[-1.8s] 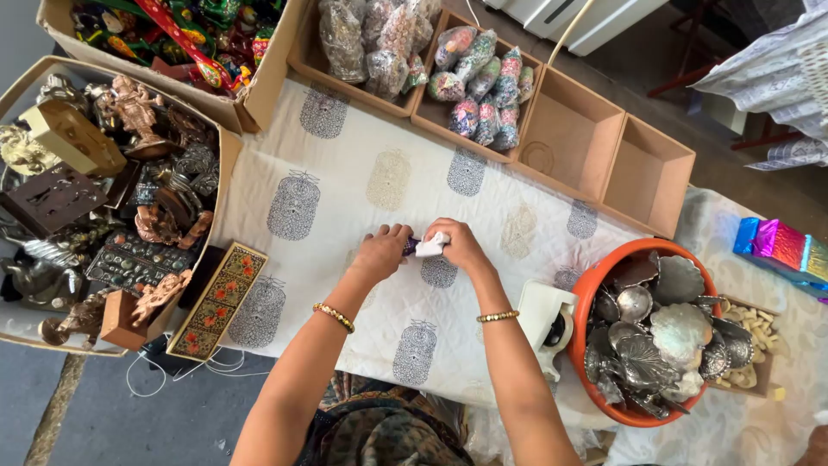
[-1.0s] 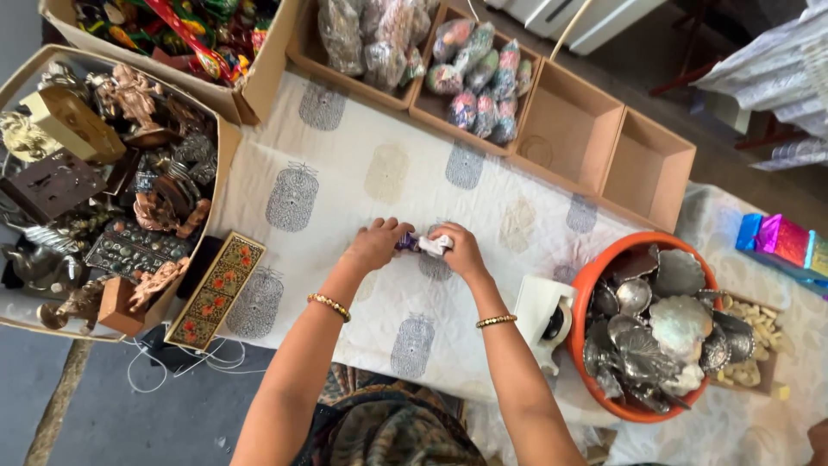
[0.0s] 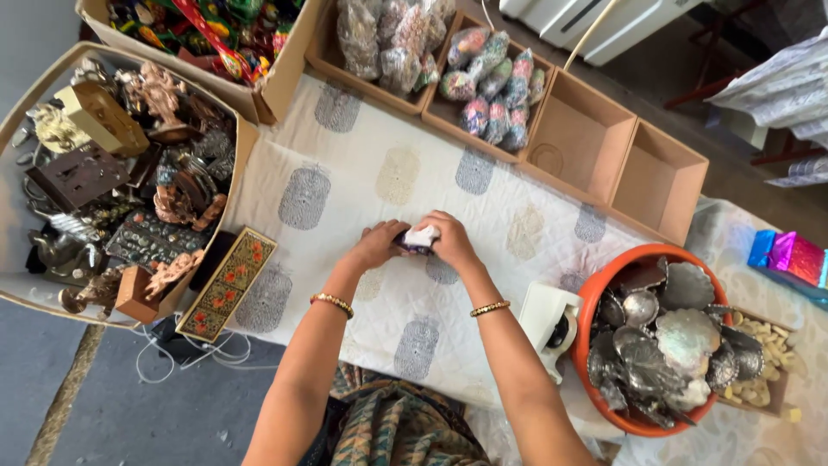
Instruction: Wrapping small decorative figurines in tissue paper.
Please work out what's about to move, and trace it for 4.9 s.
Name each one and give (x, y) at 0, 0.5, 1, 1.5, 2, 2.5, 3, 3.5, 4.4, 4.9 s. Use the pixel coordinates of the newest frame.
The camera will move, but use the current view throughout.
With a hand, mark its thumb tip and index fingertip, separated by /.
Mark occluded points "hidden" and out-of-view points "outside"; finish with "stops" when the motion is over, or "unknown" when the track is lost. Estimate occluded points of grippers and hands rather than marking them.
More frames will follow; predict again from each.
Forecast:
white tissue sheet: (422, 236) (423, 232) (432, 230) (411, 241) (409, 236) (412, 235) (412, 238) (401, 233) (423, 245) (432, 249)
left hand: (406, 255)/(409, 230) (403, 254)/(406, 226) (411, 247)/(401, 223) (408, 258)/(404, 224) (405, 260)/(398, 232) (411, 263)/(391, 238) (408, 260)/(390, 234) (409, 260)/(394, 236) (413, 257)/(416, 233) (406, 256)/(410, 238)
right hand: (434, 239)/(420, 228) (437, 237)/(421, 227) (432, 234)/(428, 224) (426, 248)/(415, 233) (424, 241)/(413, 228) (427, 234)/(417, 227) (428, 244)/(416, 230) (409, 228)/(404, 229) (430, 244)/(423, 237) (440, 252)/(431, 244)

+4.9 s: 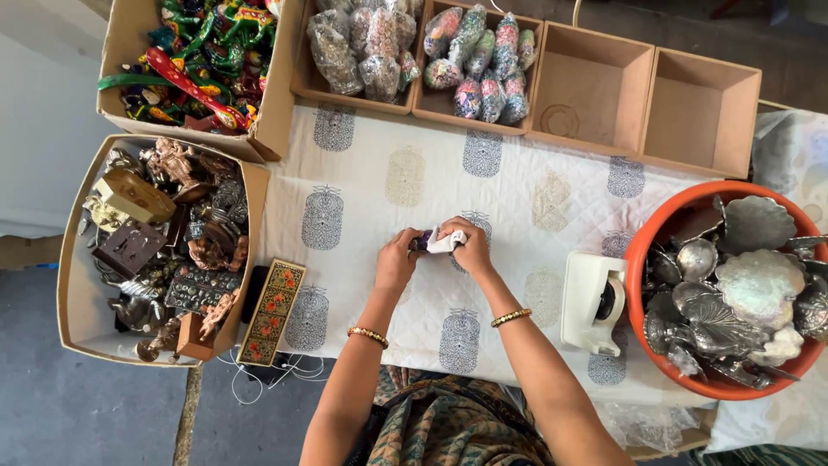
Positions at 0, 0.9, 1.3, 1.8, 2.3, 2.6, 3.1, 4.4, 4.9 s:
purple painted elephant figurine: (422, 242) (407, 250) (410, 249) stops
white tissue sheet: (445, 241) (422, 251) (428, 247) (455, 235) (426, 235) (441, 241) (441, 253) (457, 254) (435, 249)
left hand: (419, 252)/(418, 235) (416, 268)/(408, 243) stops
right hand: (455, 242)/(442, 236) (437, 253)/(423, 243) (436, 248)/(428, 240) (461, 239)/(456, 227) (425, 233)/(418, 228) (438, 237)/(434, 233) (433, 242)/(434, 240) (453, 244)/(455, 237) (431, 246)/(425, 236)

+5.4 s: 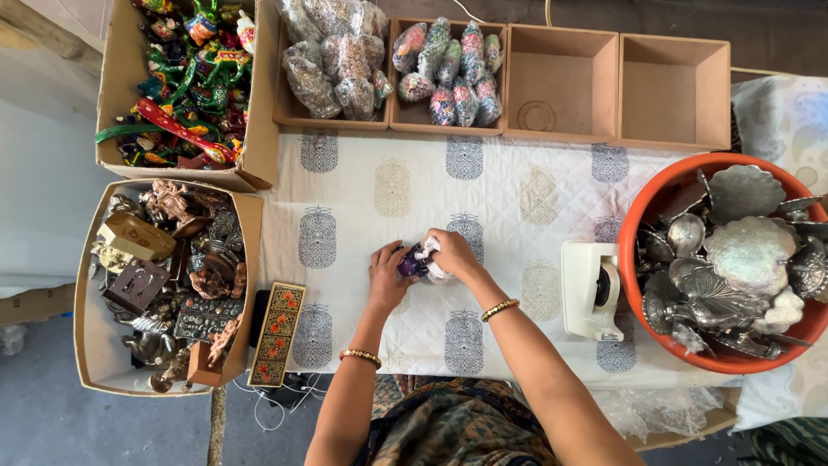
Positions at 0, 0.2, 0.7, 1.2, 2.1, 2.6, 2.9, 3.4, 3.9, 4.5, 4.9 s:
purple painted elephant figurine: (413, 264) (411, 262) (410, 268) (410, 268) (402, 255) (396, 258) (399, 256) (394, 258) (399, 258) stops
white tissue sheet: (433, 259) (434, 268) (435, 264) (431, 297) (424, 263) (414, 267) (429, 276) (409, 267) (419, 278) (406, 278) (425, 281)
left hand: (417, 282)/(409, 248) (416, 280)/(407, 247) (409, 282)/(407, 250) (410, 281)/(409, 250) (398, 262)/(396, 245) (391, 261)/(390, 246) (392, 261)/(392, 246) (392, 262)/(391, 246) (393, 261)/(392, 246) (397, 264)/(397, 248) (399, 264)/(396, 249)
right hand: (435, 254)/(427, 243) (431, 262)/(428, 254) (430, 257)/(432, 248) (427, 293)/(428, 282) (420, 255)/(419, 247) (411, 261)/(412, 250) (427, 269)/(429, 258) (410, 262)/(408, 251) (420, 272)/(421, 265) (412, 279)/(399, 262) (430, 275)/(425, 265)

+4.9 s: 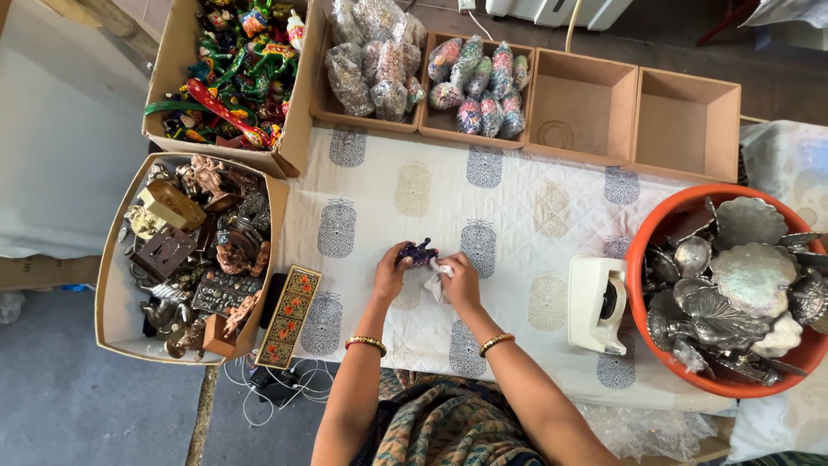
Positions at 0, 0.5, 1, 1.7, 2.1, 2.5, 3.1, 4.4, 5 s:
white tissue sheet: (437, 276) (425, 276) (452, 282) (425, 263) (445, 288) (419, 232) (433, 271) (447, 235) (451, 233)
left hand: (412, 259)/(411, 244) (409, 258)/(409, 244) (411, 252)/(397, 229) (410, 262)/(410, 238) (420, 265)/(414, 234) (426, 257)/(411, 234) (419, 267)/(415, 236) (426, 266)/(427, 232) (422, 264)/(429, 237)
right hand: (442, 271)/(438, 261) (428, 266)/(429, 249) (456, 275)/(456, 264) (425, 279)/(426, 245) (445, 291)/(438, 271) (433, 244)/(418, 223) (442, 276)/(429, 259) (453, 237)/(444, 223) (461, 237)/(445, 230)

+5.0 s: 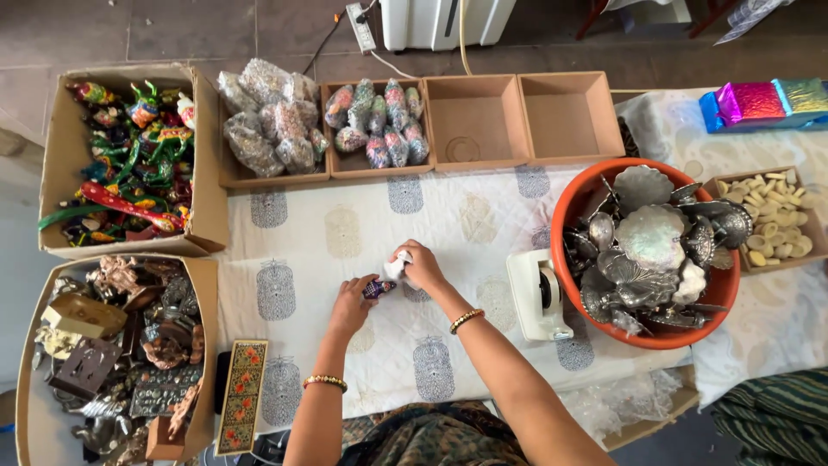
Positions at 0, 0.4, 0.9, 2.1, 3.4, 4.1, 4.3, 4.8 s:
white tissue sheet: (396, 267) (389, 280) (391, 273) (398, 284) (379, 288) (418, 282) stops
left hand: (376, 304)/(376, 276) (382, 300)/(375, 275) (384, 300)/(373, 278) (382, 301)/(374, 276) (369, 291)/(362, 273) (370, 287)/(360, 278) (366, 285)/(353, 275) (365, 282)/(353, 268)
right hand: (406, 268)/(390, 266) (394, 281)/(381, 280) (398, 271)/(387, 267) (410, 284)/(394, 280) (382, 290)/(379, 280) (433, 266)/(433, 250) (433, 258)/(445, 240) (438, 266)/(441, 259)

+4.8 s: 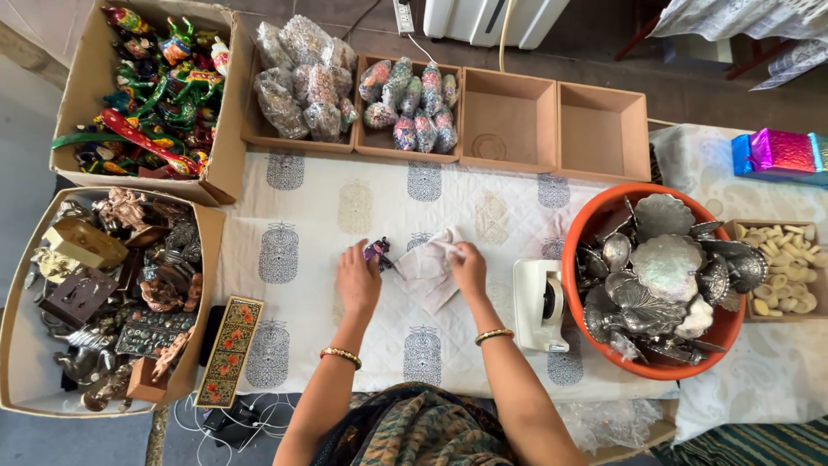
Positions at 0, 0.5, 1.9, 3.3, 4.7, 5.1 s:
white tissue sheet: (430, 269) (447, 257) (445, 263) (429, 274) (427, 267) (379, 234)
left hand: (376, 257)/(366, 241) (430, 286)/(429, 265) (440, 273)/(436, 247) (414, 280)/(422, 268) (382, 255)/(364, 245) (375, 260)/(366, 243)
right hand: (448, 255)/(453, 249) (474, 237)/(484, 226) (469, 245)/(469, 228) (433, 278)/(449, 251) (433, 285)/(427, 258) (396, 240)/(376, 226)

